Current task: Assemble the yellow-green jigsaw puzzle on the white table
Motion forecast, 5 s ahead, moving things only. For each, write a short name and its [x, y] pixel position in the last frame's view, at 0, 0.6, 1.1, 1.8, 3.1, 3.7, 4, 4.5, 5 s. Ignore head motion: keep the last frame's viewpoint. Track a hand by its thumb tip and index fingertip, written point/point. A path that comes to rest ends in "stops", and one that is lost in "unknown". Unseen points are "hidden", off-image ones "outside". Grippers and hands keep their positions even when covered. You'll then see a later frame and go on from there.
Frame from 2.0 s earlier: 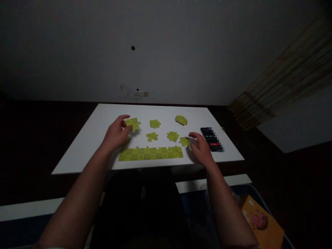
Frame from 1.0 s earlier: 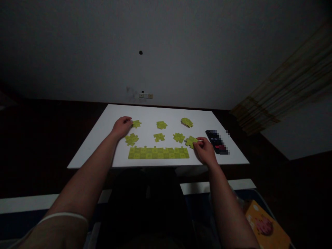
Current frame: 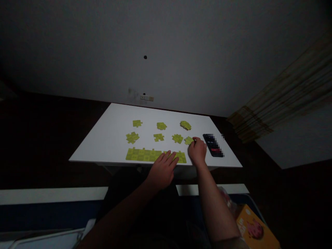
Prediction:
yellow-green puzzle piece: [177, 138] [181, 137] [176, 146] stops
right hand: [194, 142]/[193, 138] [180, 139]/[184, 135] [177, 145]/[176, 143] [178, 146]/[177, 143] [180, 136]/[182, 135] [177, 138]/[177, 129] [177, 138]/[176, 134] [178, 139]/[174, 134] [187, 139]/[187, 133]

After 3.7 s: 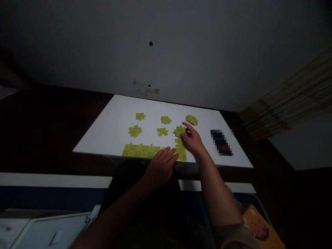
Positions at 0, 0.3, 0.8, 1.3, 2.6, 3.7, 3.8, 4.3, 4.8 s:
yellow-green puzzle piece: [197, 137] [197, 137] [197, 137] [194, 132] [177, 126] [176, 126] [176, 126] hidden hidden
left hand: [171, 168]/[178, 156] [171, 168]/[178, 156] [171, 168]/[178, 156] [172, 168]/[178, 156] [188, 154]/[181, 140] [190, 152]/[185, 141] [190, 152]/[185, 142] [186, 151]/[183, 147] [185, 151]/[183, 144]
right hand: [181, 134]/[181, 124] [181, 133]/[180, 129] [182, 134]/[179, 129] [192, 135]/[192, 128] [181, 125]/[178, 122] [181, 124]/[177, 122] [182, 123]/[179, 121] [187, 129]/[184, 130] [180, 132]/[179, 130]

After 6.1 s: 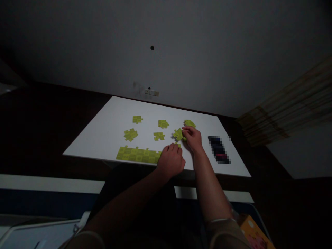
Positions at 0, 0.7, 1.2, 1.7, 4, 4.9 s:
yellow-green puzzle piece: hidden hidden hidden hidden [190, 138] [184, 136]
left hand: [181, 157]/[180, 153] [181, 159]/[180, 158] [181, 159]/[181, 157] [181, 158]/[181, 157] [130, 137]/[132, 130] [126, 136]/[127, 128]
right hand: [182, 129]/[181, 129] [183, 129]/[181, 128] [178, 134]/[177, 130] [177, 136]/[176, 132] unknown

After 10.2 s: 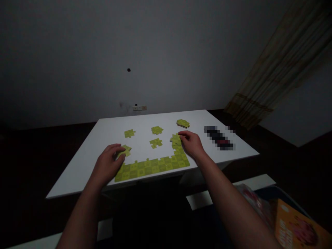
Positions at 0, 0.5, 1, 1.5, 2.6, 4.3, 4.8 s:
yellow-green puzzle piece: [176, 140] [175, 140] [183, 132] [177, 135] hidden [186, 135] [186, 134]
left hand: [124, 154]/[125, 151] [123, 155]/[124, 152] [123, 154]/[124, 152] [122, 155]/[123, 148] [119, 154]/[119, 145] [119, 153]/[119, 148] [132, 125]/[132, 123]
right hand: [180, 136]/[178, 134] [180, 137]/[176, 135] [186, 132]/[185, 129] [181, 135]/[180, 135] [179, 138]/[177, 136] [189, 133]/[187, 129] [178, 127]/[178, 120]

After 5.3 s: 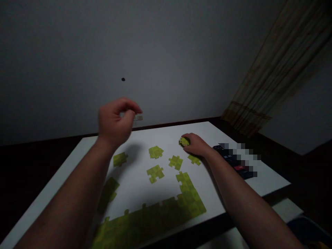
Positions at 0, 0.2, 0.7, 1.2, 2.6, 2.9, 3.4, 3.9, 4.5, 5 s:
thick stack of yellow-green puzzle pieces: [184, 142] [184, 141] [195, 125] [153, 146] [151, 146] [153, 146] [151, 144] [150, 144] [151, 145] [153, 146]
yellow-green puzzle piece: hidden hidden hidden hidden [157, 143] [164, 138] [175, 138] [176, 138] [178, 146] hidden
yellow-green puzzle piece: hidden hidden hidden hidden hidden hidden hidden hidden [155, 142] [163, 139]
left hand: [128, 114]/[137, 114] [147, 135]/[154, 134] [152, 149]/[157, 146] [162, 152]/[160, 142] [163, 151]/[158, 146] [161, 153]/[159, 142] [160, 149]/[155, 142] [157, 141]/[154, 143] [161, 147]/[157, 146] [157, 148]/[158, 141]
right hand: [186, 147]/[181, 138] [187, 147]/[182, 138] [188, 132]/[189, 120] [152, 158]/[142, 139] [159, 150]/[162, 150] [166, 136]/[170, 141] [180, 133]/[178, 135] [179, 134]/[176, 134] [169, 136]/[169, 139] [166, 140]/[168, 141]

